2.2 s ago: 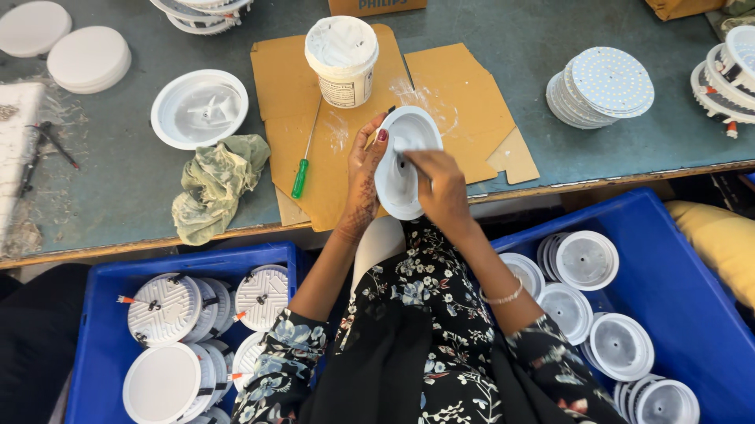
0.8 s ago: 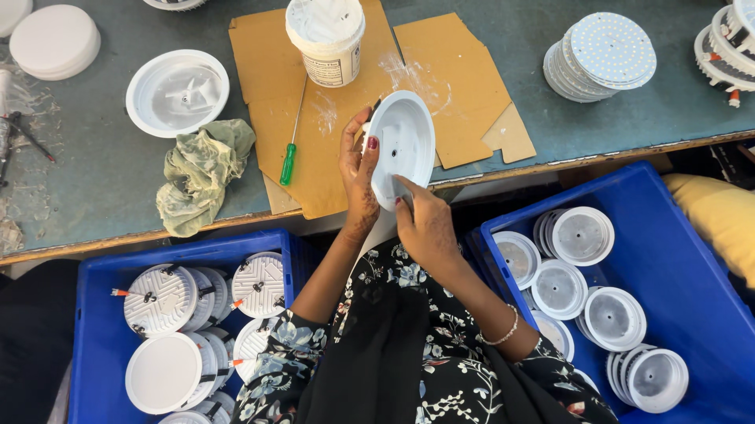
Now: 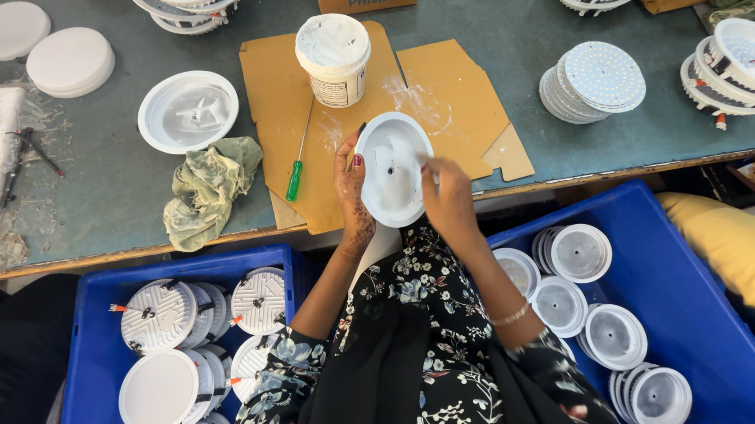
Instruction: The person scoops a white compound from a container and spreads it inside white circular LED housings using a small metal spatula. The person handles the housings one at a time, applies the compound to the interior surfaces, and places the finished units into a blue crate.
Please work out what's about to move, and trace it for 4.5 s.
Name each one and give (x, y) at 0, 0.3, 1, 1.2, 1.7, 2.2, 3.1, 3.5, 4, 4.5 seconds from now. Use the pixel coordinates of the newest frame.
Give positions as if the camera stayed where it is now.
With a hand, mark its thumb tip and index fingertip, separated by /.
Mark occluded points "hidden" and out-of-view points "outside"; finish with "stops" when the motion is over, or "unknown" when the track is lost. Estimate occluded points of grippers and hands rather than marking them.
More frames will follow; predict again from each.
small metal spatula: (429, 174) (388, 147) (414, 185) (410, 199) (564, 171) (687, 206) (601, 165) (613, 216) (517, 84) (336, 43)
white round LED housing: (393, 170) (395, 168) (397, 167) (394, 167) (420, 143) stops
round LED circuit board: (604, 75) (604, 75) (604, 75) (604, 75) (604, 75) (604, 75) (606, 75) (612, 37) (342, 125) (334, 124)
left hand: (360, 154)/(359, 134) (363, 151)/(365, 131) (362, 148)/(364, 128) (356, 148)/(361, 129) (381, 135)/(375, 121) (572, 101)/(552, 46) (621, 112)/(600, 38) (639, 61)/outside (293, 132)/(351, 92) (292, 132)/(342, 97)
right hand: (422, 171)/(419, 161) (388, 155)/(389, 146) (417, 199)/(414, 176) (416, 203)/(413, 192) (557, 175)/(563, 170) (677, 210)/(685, 201) (600, 171)/(596, 166) (615, 224)/(611, 219) (521, 96)/(525, 84) (341, 48)/(334, 34)

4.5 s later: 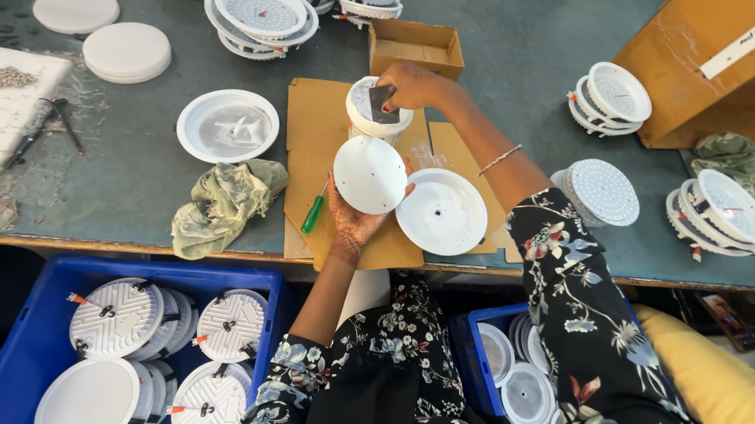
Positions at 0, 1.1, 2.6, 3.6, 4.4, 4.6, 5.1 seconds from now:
small metal spatula: (383, 104) (381, 86) (397, 93) (400, 178) (440, 218) (460, 201) (463, 207)
round LED circuit board: (369, 174) (366, 174) (363, 172) (368, 175) (412, 210) (413, 213) (432, 223)
left hand: (326, 171)/(378, 151) (324, 168)/(376, 148) (316, 172)/(369, 150) (329, 174)/(376, 158) (407, 212)/(410, 174) (402, 206)/(412, 179) (434, 223)/(431, 181)
right hand: (387, 109)/(383, 96) (378, 93)/(387, 74) (402, 95)/(396, 78) (400, 188)/(393, 169) (431, 221)/(430, 206) (447, 204)/(450, 197) (453, 207)/(458, 200)

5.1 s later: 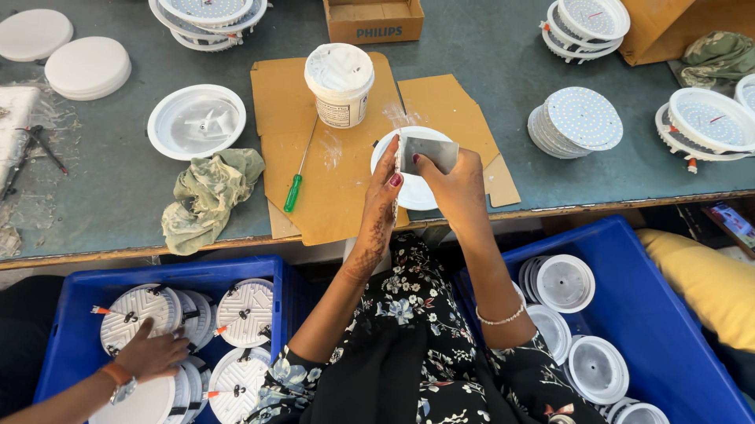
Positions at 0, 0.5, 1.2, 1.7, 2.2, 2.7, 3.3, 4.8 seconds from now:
small metal spatula: (428, 155) (432, 175) (419, 199) (417, 230) (415, 182) (434, 195) (443, 189) (530, 149)
round LED circuit board: (398, 177) (395, 178) (398, 178) (395, 182) (399, 186) (393, 184) (389, 174) (423, 165)
left hand: (399, 176)/(396, 137) (375, 161)/(399, 155) (364, 150)/(407, 147) (359, 150)/(406, 145) (360, 156)/(406, 145) (352, 161)/(400, 151) (355, 169)/(392, 152) (443, 185)/(424, 140)
right hand: (417, 158)/(423, 150) (419, 175)/(412, 155) (415, 205)/(401, 185) (413, 225)/(398, 212) (423, 185)/(411, 171) (435, 197)/(423, 185) (433, 191)/(436, 183) (531, 151)/(530, 147)

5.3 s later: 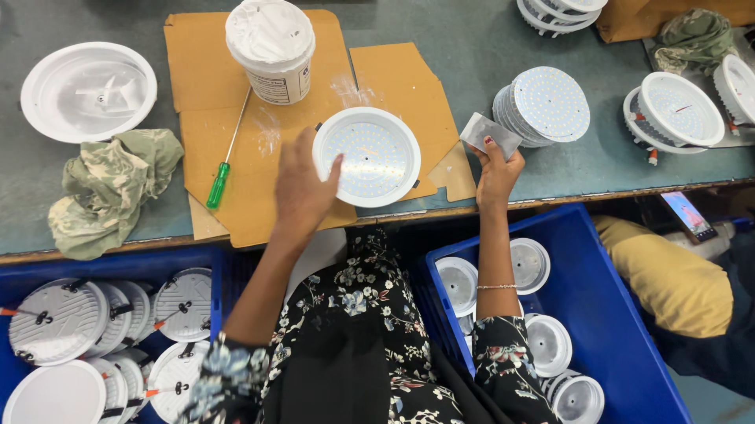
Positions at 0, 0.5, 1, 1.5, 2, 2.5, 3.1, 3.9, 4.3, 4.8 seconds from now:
small metal spatula: (490, 137) (485, 137) (482, 139) (482, 151) (484, 314) (478, 293) (533, 182) (273, 1) (270, 18) (279, 9)
white round LED housing: (366, 157) (404, 104) hidden hidden hidden hidden hidden outside stops
round LED circuit board: (367, 158) (402, 106) hidden hidden hidden hidden hidden outside stops
white round LED housing: (454, 285) (454, 285) (454, 285) (454, 285) (454, 285) (462, 286) (496, 166) (349, 146) stops
left hand: (341, 163)/(314, 135) (364, 117)/(362, 107) (457, 10)/outside (312, 144)/(308, 134) (290, 142)/(301, 138) (303, 137)/(311, 139) (273, 134)/(308, 119) (297, 139)/(312, 130) stops
right hand: (490, 139)/(487, 134) (486, 141)/(483, 135) (481, 140)/(477, 137) (480, 162)/(476, 157) (486, 303)/(484, 301) (478, 282)/(480, 285) (528, 192)/(532, 188) outside (279, 18)/(275, 17) (280, 14)/outside

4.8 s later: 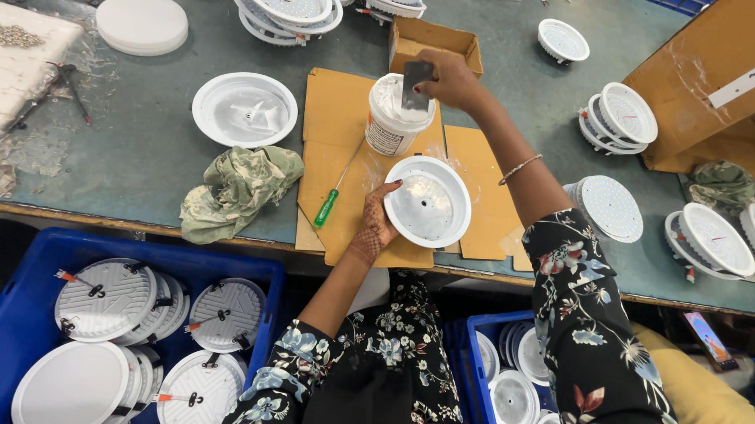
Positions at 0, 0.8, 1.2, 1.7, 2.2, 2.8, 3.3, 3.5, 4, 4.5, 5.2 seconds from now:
small metal spatula: (416, 86) (416, 90) (402, 96) (410, 87) (444, 116) (431, 194) (462, 214) (466, 204) (458, 205) (427, 259) (419, 85)
white round LED housing: (427, 201) (427, 201) (427, 200) (426, 202) (425, 203) (419, 196) (424, 204) (434, 211) (430, 218) (425, 218) (408, 208)
left hand: (396, 183)/(409, 180) (397, 183)/(406, 178) (396, 183)/(404, 179) (396, 183)/(404, 179) (391, 177)/(405, 175) (389, 183)/(405, 176) (409, 203)/(418, 176) (436, 209)/(435, 173) (440, 191)/(445, 186) (421, 174)/(432, 177) (378, 169)/(400, 170)
right hand: (416, 90)/(417, 66) (417, 90)/(417, 70) (408, 94)/(395, 77) (412, 89)/(416, 72) (454, 123)/(449, 109) (434, 218)/(430, 189) (464, 218)/(462, 215) (470, 198)/(466, 210) (453, 207)/(452, 192) (437, 267)/(421, 247) (428, 81)/(416, 71)

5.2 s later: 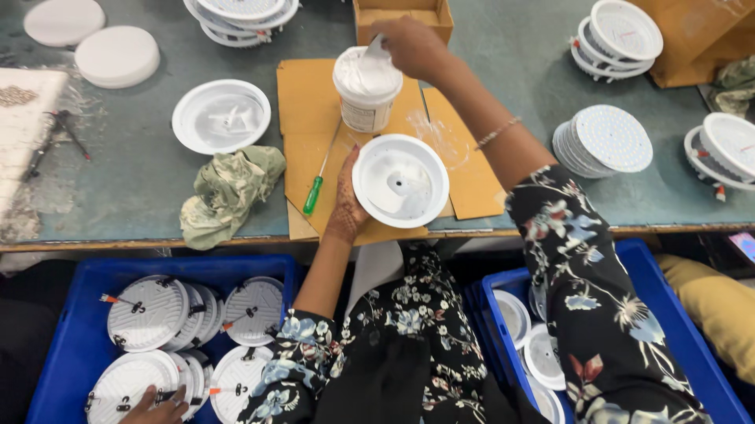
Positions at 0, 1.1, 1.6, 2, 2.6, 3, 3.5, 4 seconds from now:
small metal spatula: (376, 53) (383, 37) (416, 50) (416, 65) (410, 185) (442, 179) (438, 155) (418, 207)
white round LED housing: (400, 180) (403, 180) (398, 174) (397, 172) (399, 172) (407, 180) (420, 186) (418, 179)
left hand: (356, 148)/(380, 144) (358, 147)/(379, 145) (351, 148)/(375, 143) (351, 146)/(374, 140) (364, 154)/(382, 143) (379, 170)/(386, 148) (405, 169)/(409, 144) (400, 148)/(413, 147)
right hand: (384, 47)/(370, 39) (381, 34)/(378, 10) (420, 49)/(409, 35) (423, 63)/(414, 52) (416, 187)/(410, 170) (443, 178)/(445, 185) (433, 157)/(436, 158) (421, 208)/(403, 191)

